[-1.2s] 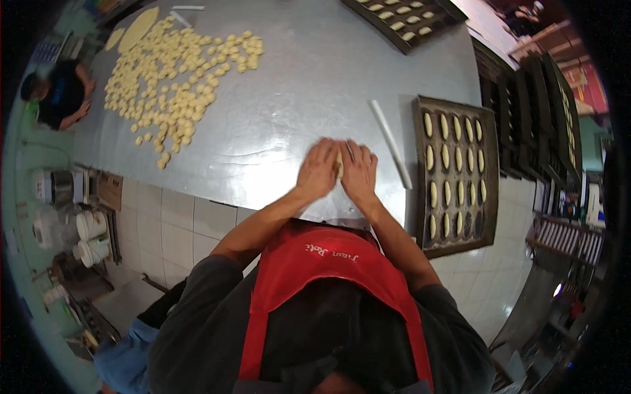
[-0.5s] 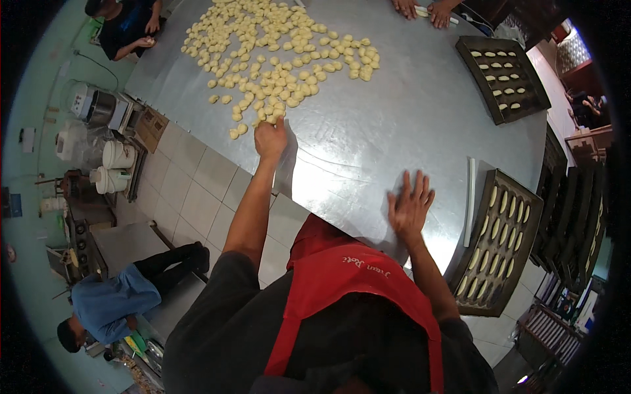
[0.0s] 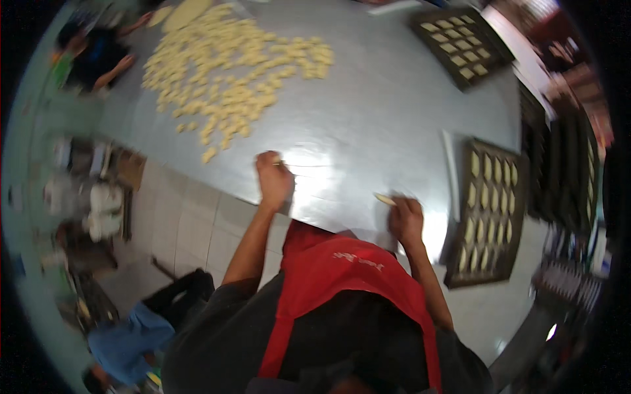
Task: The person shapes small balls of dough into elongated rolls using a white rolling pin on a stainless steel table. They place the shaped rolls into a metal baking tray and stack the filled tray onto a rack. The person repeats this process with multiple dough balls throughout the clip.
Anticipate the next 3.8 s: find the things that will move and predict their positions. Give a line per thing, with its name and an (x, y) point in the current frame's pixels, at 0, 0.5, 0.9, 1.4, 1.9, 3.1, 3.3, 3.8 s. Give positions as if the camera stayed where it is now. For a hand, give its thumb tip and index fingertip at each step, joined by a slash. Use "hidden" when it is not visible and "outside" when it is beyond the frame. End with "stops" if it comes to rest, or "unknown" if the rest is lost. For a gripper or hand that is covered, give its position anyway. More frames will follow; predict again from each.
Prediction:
white rolling pin: (452, 175) (452, 175) (462, 173) (431, 185) (468, 176) stops
elongated dough roll: (385, 200) (522, 262) (496, 256) stops
piece of dough: (277, 162) (336, 163) (377, 178) (385, 180) (389, 186) (383, 195) (462, 214) (502, 255)
small dough ball: hidden hidden hidden hidden hidden (300, 147) (307, 148) (321, 152)
left hand: (278, 163)/(278, 156) (344, 163)/(340, 148) (380, 182)/(379, 164) (383, 156)/(383, 128) (385, 187)/(388, 167) (305, 148)/(294, 135) (303, 149)/(291, 131) (392, 188)/(392, 175)
right hand: (396, 208)/(394, 199) (508, 259)/(517, 259) (444, 187)/(455, 176) (396, 170)/(405, 153) (400, 184)/(402, 168) (392, 203)/(397, 192) (462, 223)/(467, 218) (493, 273)/(507, 273)

